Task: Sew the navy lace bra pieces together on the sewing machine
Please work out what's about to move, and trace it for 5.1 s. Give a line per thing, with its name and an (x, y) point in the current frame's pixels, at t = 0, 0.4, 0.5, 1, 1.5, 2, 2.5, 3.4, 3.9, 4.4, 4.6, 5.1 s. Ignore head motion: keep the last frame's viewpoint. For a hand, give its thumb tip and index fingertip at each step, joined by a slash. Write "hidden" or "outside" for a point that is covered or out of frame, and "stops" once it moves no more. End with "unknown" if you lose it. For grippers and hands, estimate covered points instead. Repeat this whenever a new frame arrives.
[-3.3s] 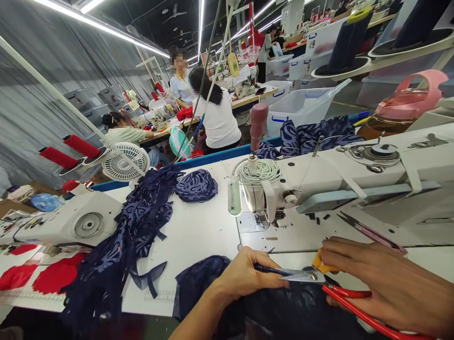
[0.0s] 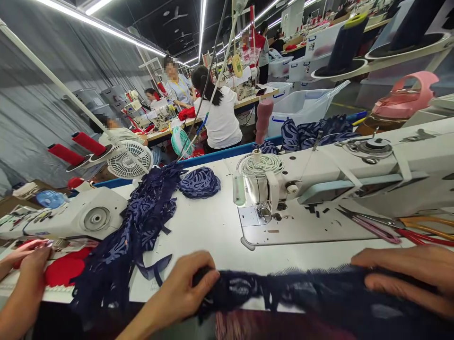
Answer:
navy lace bra: (284, 289) (269, 246) (268, 243) (272, 248) (273, 251) (272, 249) (268, 246) stops
left hand: (219, 268)/(212, 275) (247, 299)/(239, 271) (267, 301)/(258, 269) (286, 289)/(274, 253) (297, 308)/(279, 259) (289, 274)/(272, 244) (279, 267)/(270, 244) (259, 253)/(262, 244) (262, 246)/(264, 237) (261, 248)/(264, 237) (255, 246)/(261, 239) (252, 254)/(263, 237)

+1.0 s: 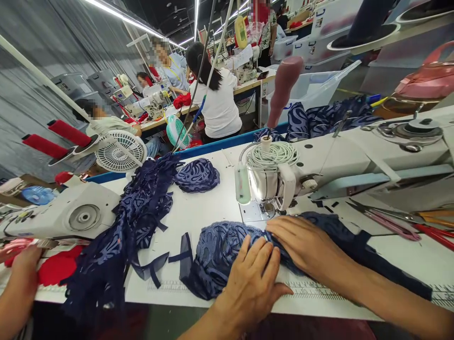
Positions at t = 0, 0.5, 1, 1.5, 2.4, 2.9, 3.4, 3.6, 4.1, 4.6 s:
left hand: (293, 292)/(279, 252) (305, 312)/(284, 259) (296, 276)/(277, 243) (285, 267)/(275, 242) (263, 252)/(265, 242) (266, 245)/(267, 235) (265, 247)/(268, 235) (258, 245)/(265, 237) (255, 252)/(266, 235) (253, 253)/(251, 228)
right hand: (282, 236)/(270, 236) (261, 227)/(262, 227) (284, 236)/(268, 231) (281, 243)/(269, 234) (279, 241)/(265, 238) (280, 239)/(268, 236) (278, 246)/(262, 231) (277, 246)/(265, 231) (278, 250)/(266, 230) (284, 263)/(269, 232)

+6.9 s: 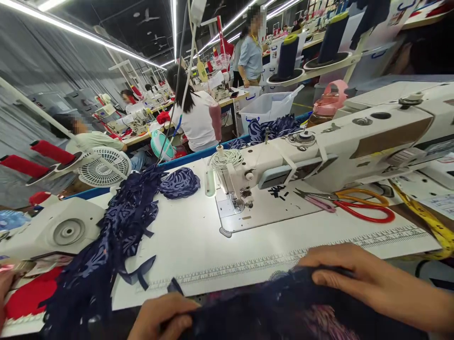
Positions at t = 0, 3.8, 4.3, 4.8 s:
left hand: (194, 306)/(198, 306) (219, 221)/(219, 217) (187, 181)/(184, 179) (181, 188)/(183, 194)

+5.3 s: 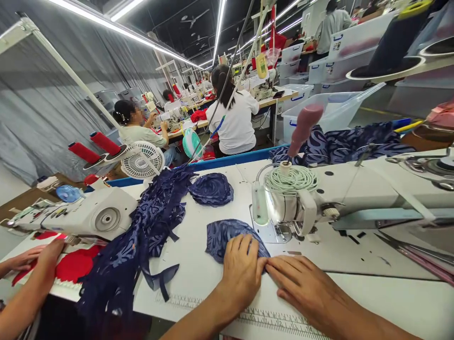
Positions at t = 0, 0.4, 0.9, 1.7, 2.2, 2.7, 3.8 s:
navy lace cup piece: (233, 240) (240, 234) (243, 228) (247, 220) (249, 224) (245, 223) (245, 223)
left hand: (260, 254)/(259, 243) (267, 250)/(269, 234) (271, 247)/(273, 230) (269, 238)/(283, 235) (263, 238)/(281, 242) (258, 230)/(268, 228) (271, 238)/(275, 246)
right hand: (283, 282)/(266, 270) (293, 243)/(273, 235) (315, 261)/(283, 253) (307, 249)/(292, 249) (375, 237)/(366, 242) (352, 244)/(353, 254) (310, 253)/(286, 246)

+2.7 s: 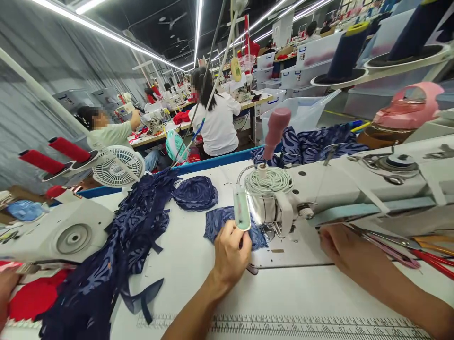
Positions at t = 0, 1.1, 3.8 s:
left hand: (242, 231)/(251, 229) (254, 238)/(259, 245) (250, 246)/(263, 244)
right hand: (324, 235)/(325, 244) (290, 249)/(269, 245) unknown

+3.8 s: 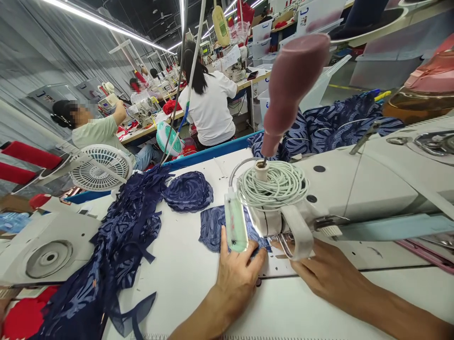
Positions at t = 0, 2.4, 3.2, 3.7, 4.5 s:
navy lace cup piece: (223, 230) (217, 218) (217, 221) (215, 221) (201, 265)
left hand: (250, 255)/(266, 252) (238, 245)/(259, 237) (246, 250)/(263, 245) (242, 246)/(260, 238) (222, 272)/(228, 271)

